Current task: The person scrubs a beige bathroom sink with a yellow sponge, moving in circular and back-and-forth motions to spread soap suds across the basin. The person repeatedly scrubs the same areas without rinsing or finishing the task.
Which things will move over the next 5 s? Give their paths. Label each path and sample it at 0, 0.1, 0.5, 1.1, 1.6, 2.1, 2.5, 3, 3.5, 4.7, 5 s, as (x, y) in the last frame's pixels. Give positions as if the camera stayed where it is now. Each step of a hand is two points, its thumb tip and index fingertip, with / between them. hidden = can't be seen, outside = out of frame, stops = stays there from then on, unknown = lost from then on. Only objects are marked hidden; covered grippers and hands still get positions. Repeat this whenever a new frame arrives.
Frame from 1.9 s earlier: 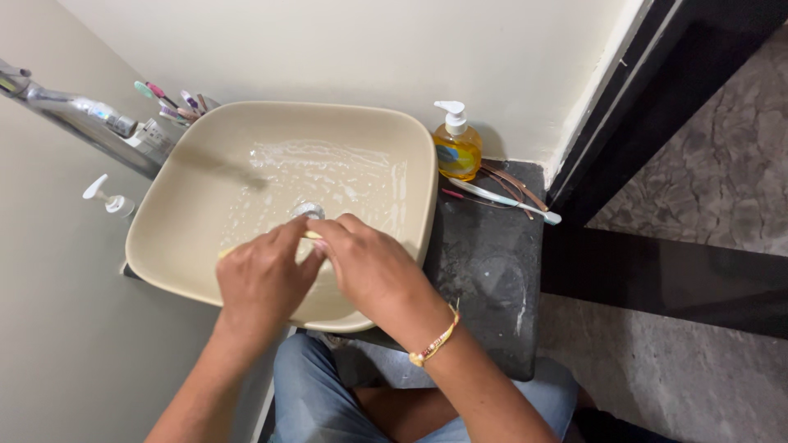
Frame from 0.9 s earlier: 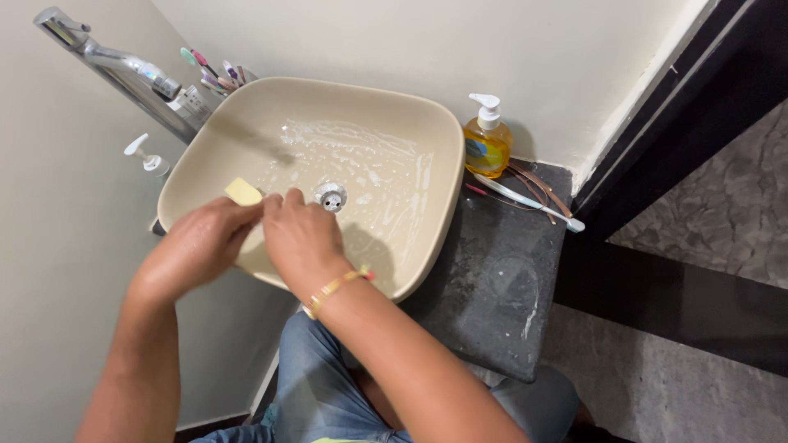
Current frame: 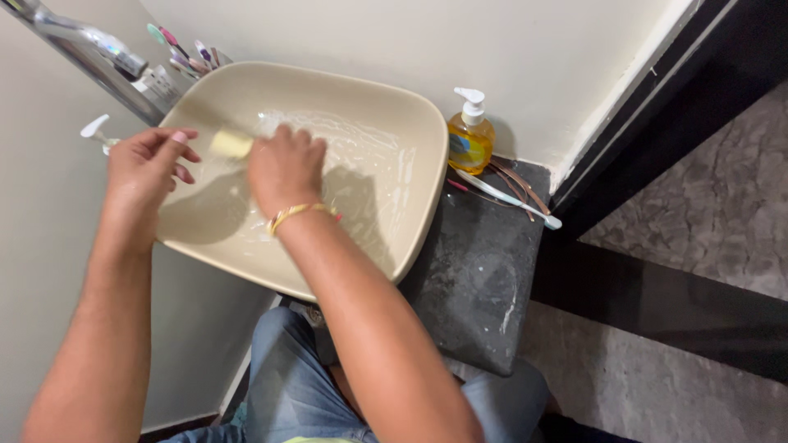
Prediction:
yellow scrub brush: (233, 145) (206, 198) (225, 151) (218, 192) (217, 204) (286, 202) (285, 231) (278, 167) (285, 137) (249, 134) (259, 128)
left hand: (182, 138)/(193, 137) (171, 136)/(185, 135) (170, 139)/(185, 140) (192, 139)/(205, 142) (228, 142)/(231, 146) (227, 143)/(229, 145) (232, 147)/(233, 149) (277, 178)/(285, 155) (237, 168)/(251, 164) (220, 167)/(219, 155) (229, 162)/(232, 148)
right hand: (264, 154)/(265, 158) (250, 191)/(254, 192) (251, 162)/(255, 167) (254, 201)/(257, 208) (247, 221)/(249, 226) (308, 219)/(309, 228) (307, 270)/(310, 278) (287, 214)/(299, 195) (239, 185)/(251, 170) (343, 141)/(356, 141) (343, 143)/(355, 141)

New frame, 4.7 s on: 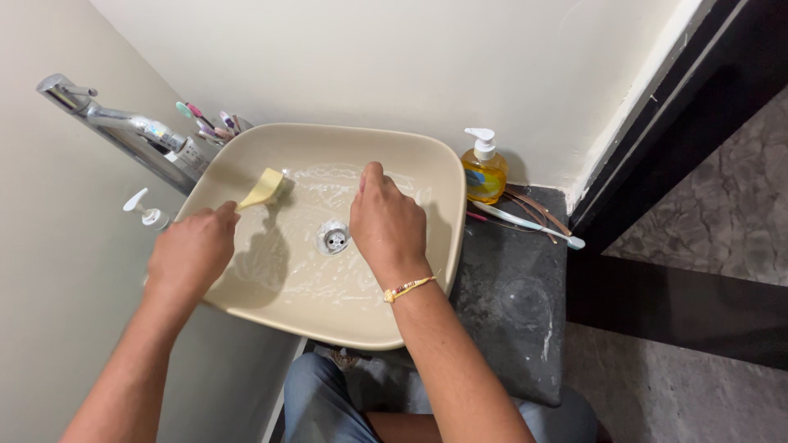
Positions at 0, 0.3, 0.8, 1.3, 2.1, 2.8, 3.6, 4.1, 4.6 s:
yellow scrub brush: (266, 187) (275, 180) (295, 181) (324, 190) (333, 184) (347, 170) (411, 179) (370, 205) (385, 183)
left hand: (241, 222)/(239, 209) (249, 215)/(250, 201) (266, 217)/(271, 201) (286, 225)/(292, 209) (295, 218)/(302, 204) (302, 221)/(311, 191) (348, 237)/(364, 206) (323, 243)/(333, 224) (327, 192)/(349, 188)
right hand: (358, 187)/(370, 186) (358, 189)/(370, 186) (397, 187)/(404, 185) (398, 209)/(395, 213) (406, 210)/(401, 211) (398, 214)/(400, 213) (399, 211)/(398, 210) (390, 207)/(393, 208) (346, 222)/(354, 205)

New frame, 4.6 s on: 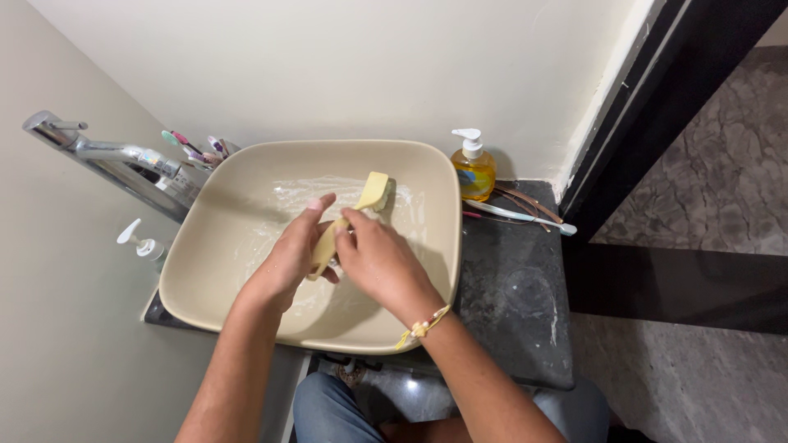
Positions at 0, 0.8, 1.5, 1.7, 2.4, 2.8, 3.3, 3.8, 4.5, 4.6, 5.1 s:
yellow scrub brush: (372, 192) (303, 260) (379, 250) (345, 242) (292, 271) (305, 303) (259, 198) (260, 178) (247, 208) (263, 179) (300, 187)
left hand: (315, 206)/(335, 200) (282, 213)/(282, 212) (288, 218)/(288, 215) (286, 218)/(285, 216) (276, 219)/(274, 212) (216, 213)/(203, 198) (194, 215)/(184, 202) (197, 217)/(182, 203) (202, 215)/(182, 201) (200, 216)/(180, 202) (209, 217)/(184, 201)
right hand: (337, 234)/(343, 216) (335, 260)/(345, 271) (400, 282)/(404, 288) (365, 269)/(369, 276) (311, 305)/(314, 312) (347, 330)/(351, 335) (285, 222)/(286, 227) (276, 206)/(283, 190) (278, 240)/(273, 222) (278, 221)/(277, 197) (341, 224)/(319, 196)

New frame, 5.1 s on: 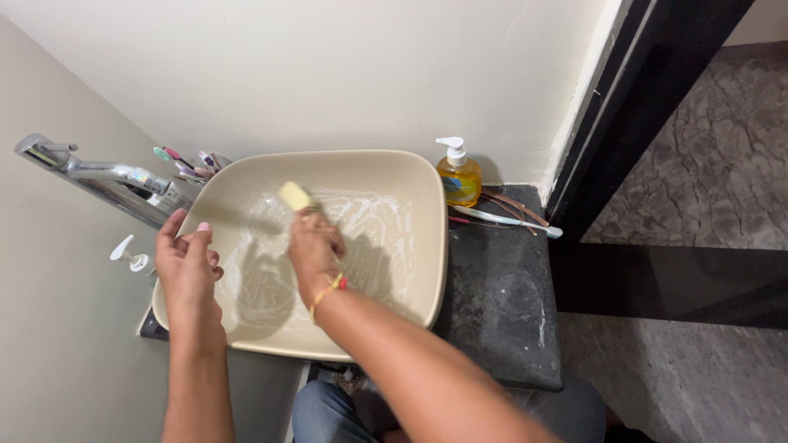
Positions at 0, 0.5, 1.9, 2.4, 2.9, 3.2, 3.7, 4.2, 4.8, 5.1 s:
yellow scrub brush: (295, 197) (275, 202) (397, 235) (402, 220) (380, 194) (316, 212) (311, 216) (312, 296) (317, 312) (323, 308)
left hand: (207, 229)/(184, 215) (241, 233)/(200, 207) (264, 235)/(227, 205) (274, 239)/(236, 208) (305, 252)/(303, 234) (308, 236)/(330, 260) (289, 257)/(286, 242) (244, 326)/(256, 308) (225, 346)/(254, 323) (252, 335)/(275, 317)
right hand: (337, 231)/(315, 205) (304, 231)/(299, 218) (382, 277)/(385, 280) (387, 259)/(394, 263) (387, 242)/(390, 237) (312, 271)/(337, 236) (308, 254)/(300, 262) (328, 223)/(324, 221) (333, 217)/(328, 214) (335, 210)/(332, 208)

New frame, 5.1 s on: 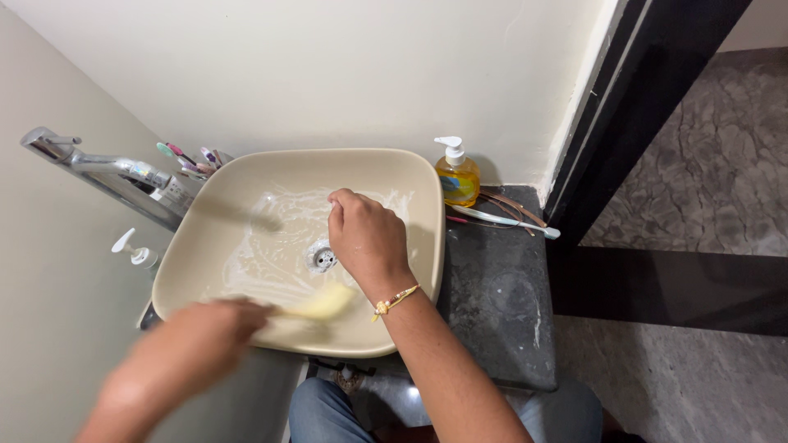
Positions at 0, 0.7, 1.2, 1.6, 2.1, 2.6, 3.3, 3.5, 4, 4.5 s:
yellow scrub brush: (324, 303) (302, 265) (280, 239) (278, 230) (285, 204) (294, 190) (344, 191) (376, 175) (335, 202) (324, 196)
left hand: (253, 327)/(275, 310) (252, 306)/(263, 292) (238, 278)/(241, 268) (244, 268)/(245, 259) (247, 247)/(253, 227) (275, 222)/(273, 220) (328, 241)/(327, 235) (335, 238)/(340, 220) (307, 254)/(316, 227) (306, 245)/(308, 217)
right hand: (337, 206)/(334, 204) (347, 201)/(344, 198) (347, 203)/(345, 199) (346, 204)/(345, 201) (346, 207)/(345, 204) (346, 208)/(345, 203) (353, 201)/(354, 199) (364, 190)/(365, 183) (371, 183)/(367, 177) (367, 182)/(364, 179)

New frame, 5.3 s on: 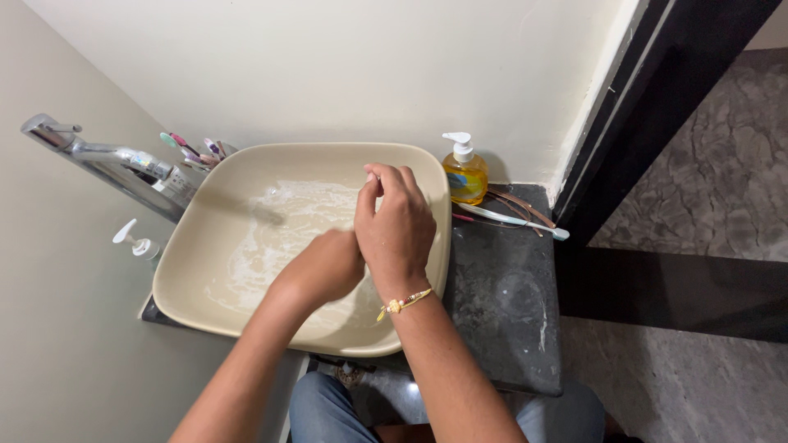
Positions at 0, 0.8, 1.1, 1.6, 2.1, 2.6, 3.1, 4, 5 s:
yellow scrub brush: hidden (246, 205) (322, 188) (318, 185) (402, 177) (385, 169) (300, 221) (246, 270) (301, 224)
left hand: (360, 254)/(358, 261) (214, 249)/(228, 219) (281, 236)/(296, 207) (288, 236)/(293, 205) (360, 250)/(361, 239) (370, 244)/(367, 241) (251, 268)/(274, 234) (197, 300)/(205, 297) (246, 261)/(270, 237)
right hand: (375, 177)/(370, 171) (372, 179)/(367, 173) (368, 182)/(365, 176) (366, 183)/(363, 178) (365, 185)/(364, 178) (367, 182)/(363, 176) (369, 182)/(364, 175) (337, 217)/(335, 217) (342, 219)/(341, 216)

